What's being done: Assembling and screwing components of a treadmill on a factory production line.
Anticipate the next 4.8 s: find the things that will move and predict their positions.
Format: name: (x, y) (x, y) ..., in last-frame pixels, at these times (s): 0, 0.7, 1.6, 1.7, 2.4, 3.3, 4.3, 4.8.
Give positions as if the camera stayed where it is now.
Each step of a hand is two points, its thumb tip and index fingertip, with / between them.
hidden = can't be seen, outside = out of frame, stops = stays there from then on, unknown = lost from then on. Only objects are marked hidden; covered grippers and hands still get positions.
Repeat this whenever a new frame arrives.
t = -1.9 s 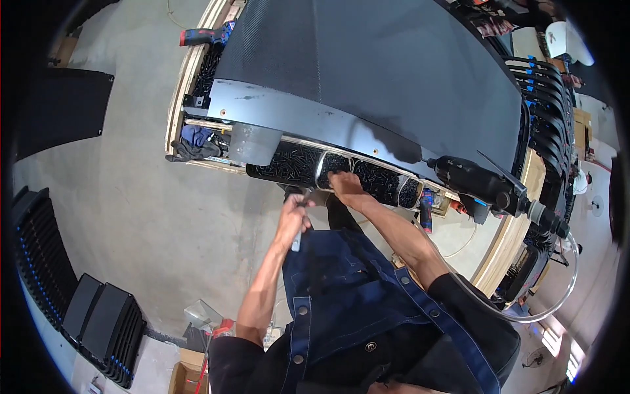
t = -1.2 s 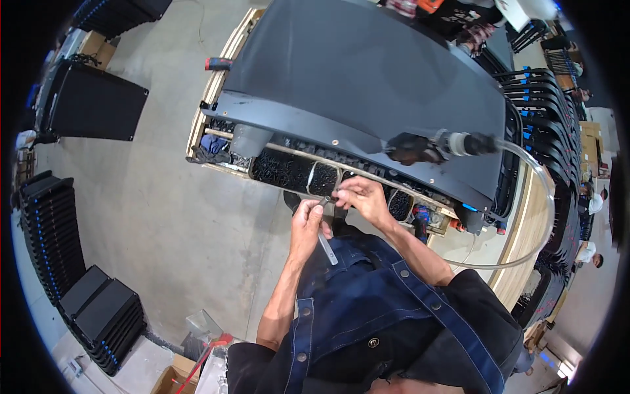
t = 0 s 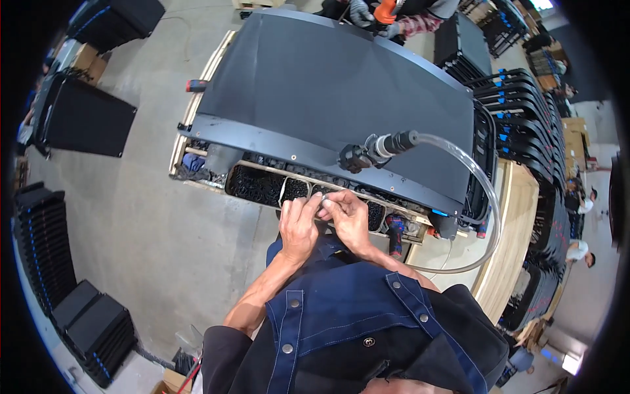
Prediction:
black pneumatic screwdriver: (369, 153) (374, 152) (377, 155) (368, 148) (376, 154) (458, 247) (460, 240) (460, 240)
orange pneumatic screwdriver: hidden hidden hidden hidden hidden (436, 228) (424, 243) (453, 270)
flat silver wrench: (321, 204) (327, 201) (327, 198) (328, 202) (255, 188) stops
left hand: (313, 209)/(317, 194) (346, 167)/(349, 169) (339, 159)/(342, 156) (340, 170)/(344, 165) (284, 177)/(284, 171) (307, 208)/(308, 214) (318, 223)/(313, 224) (324, 202)/(319, 188)
right hand: (328, 200)/(326, 200) (349, 167)/(362, 135) (350, 165)/(360, 140) (341, 166)/(358, 121) (349, 153)/(362, 127) (450, 245)/(458, 244) (424, 236)/(428, 234) (459, 271)/(457, 269)

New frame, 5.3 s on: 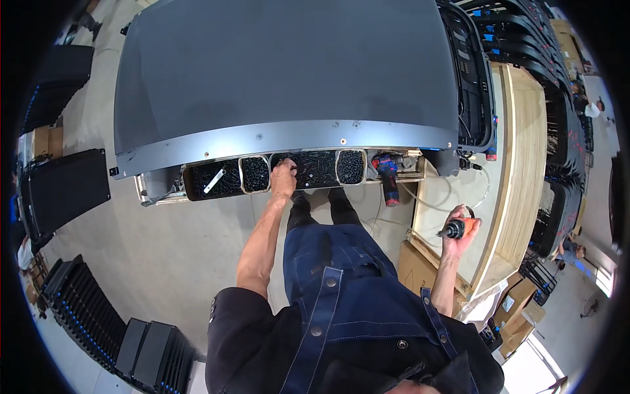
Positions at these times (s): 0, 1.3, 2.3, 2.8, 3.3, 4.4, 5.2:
orange pneumatic screwdriver: (461, 229) (445, 216) (505, 174) (487, 147) (486, 140) (453, 176) (397, 130)
handful of small black screws: (288, 167) (330, 193) (442, 154) (412, 186) (409, 184) (356, 170) (324, 187)
left hand: (290, 170)/(292, 163) (327, 191)/(334, 184) (440, 141)/(444, 152) (416, 175)/(423, 181) (419, 184)/(420, 181) (354, 154)/(361, 164) (323, 184)/(336, 176)
right hand: (482, 219)/(467, 211) (452, 220)/(462, 188) (503, 164)/(519, 151) (477, 146)/(490, 128) (468, 146)/(483, 129) (449, 170)/(468, 145) (346, 133)/(360, 103)

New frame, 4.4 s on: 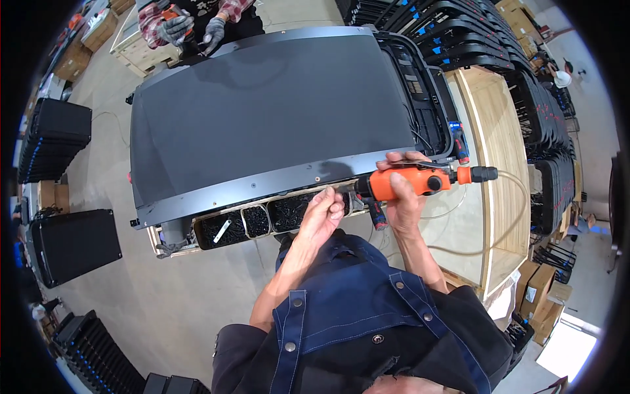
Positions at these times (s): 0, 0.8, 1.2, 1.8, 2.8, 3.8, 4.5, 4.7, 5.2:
orange pneumatic screwdriver: (408, 182) (341, 160) (354, 176) (314, 190) (203, 195) (193, 206) (116, 226) (120, 227) (169, 230)
handful of small black screws: (334, 199) (311, 217) (278, 220) (251, 224) (214, 245) (178, 234) (164, 238) hidden hidden
left hand: (329, 186)/(337, 193) (308, 214)/(319, 207) (276, 216)/(286, 211) (256, 225)/(258, 220) (208, 236)/(221, 234) (172, 231)/(181, 230) (159, 232)/(169, 241) (164, 239)/(176, 251) (187, 248)/(198, 245)
right hand: (394, 177)/(408, 153) (311, 169)/(316, 145) (338, 177)/(350, 141) (298, 182)/(310, 159) (191, 206)/(181, 189) (172, 205)/(182, 178) (116, 235)/(106, 224) (120, 236)/(109, 227) (154, 233)/(161, 202)

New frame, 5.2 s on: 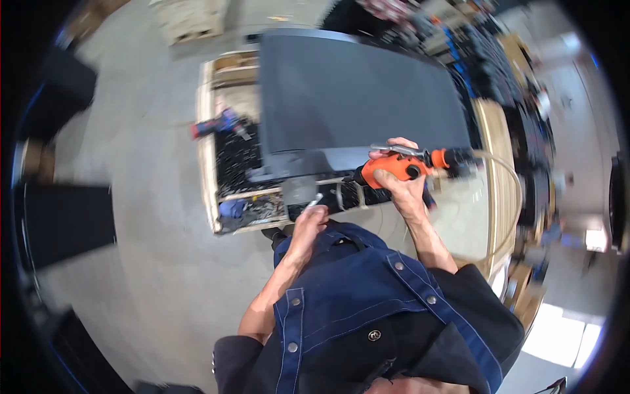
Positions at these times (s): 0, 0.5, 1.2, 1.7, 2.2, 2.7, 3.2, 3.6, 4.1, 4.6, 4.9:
orange pneumatic screwdriver: (396, 169) (470, 211) (444, 182) (486, 183) hidden hidden hidden hidden hidden hidden hidden
steel roller with black pulley: hidden hidden hidden hidden (493, 128) (462, 115) (500, 140) (516, 171) (542, 142) (517, 113) (525, 118)
black rubber drive belt: hidden hidden hidden hidden hidden hidden (442, 128) (442, 128) (442, 128) (437, 111) (464, 111)
left hand: (320, 209)/(327, 208) (357, 191)/(346, 191) (389, 202)/(381, 203) (486, 192)/(483, 193) (488, 133)/(485, 130) (484, 137)/(484, 135) (486, 136)/(487, 132) (515, 196)/(520, 188) (509, 169)/(502, 164) (489, 153)/(480, 153) (490, 148)/(484, 146)
right hand: (375, 171)/(391, 143) (471, 207)/(471, 210) (440, 181)/(443, 179) (503, 210)/(501, 209) (464, 161)/(460, 161) (431, 112)/(429, 118) (484, 159)/(478, 157) (527, 201)/(520, 195) (451, 140)/(449, 134) (439, 116)/(438, 115) (470, 113)/(465, 117)

